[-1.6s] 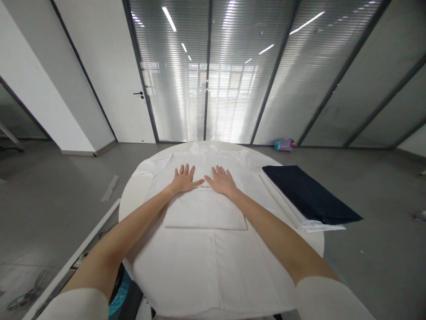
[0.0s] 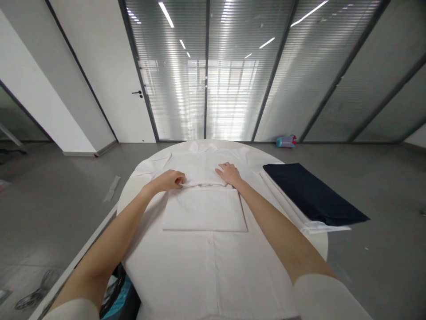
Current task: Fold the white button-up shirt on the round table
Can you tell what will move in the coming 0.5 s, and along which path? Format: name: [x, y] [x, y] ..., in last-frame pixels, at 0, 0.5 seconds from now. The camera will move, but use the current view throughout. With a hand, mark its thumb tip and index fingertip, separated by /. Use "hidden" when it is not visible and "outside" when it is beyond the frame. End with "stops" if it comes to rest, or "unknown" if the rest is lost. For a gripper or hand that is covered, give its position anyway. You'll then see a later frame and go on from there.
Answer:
left hand: [182, 187]/[183, 186] [183, 172]/[183, 171]

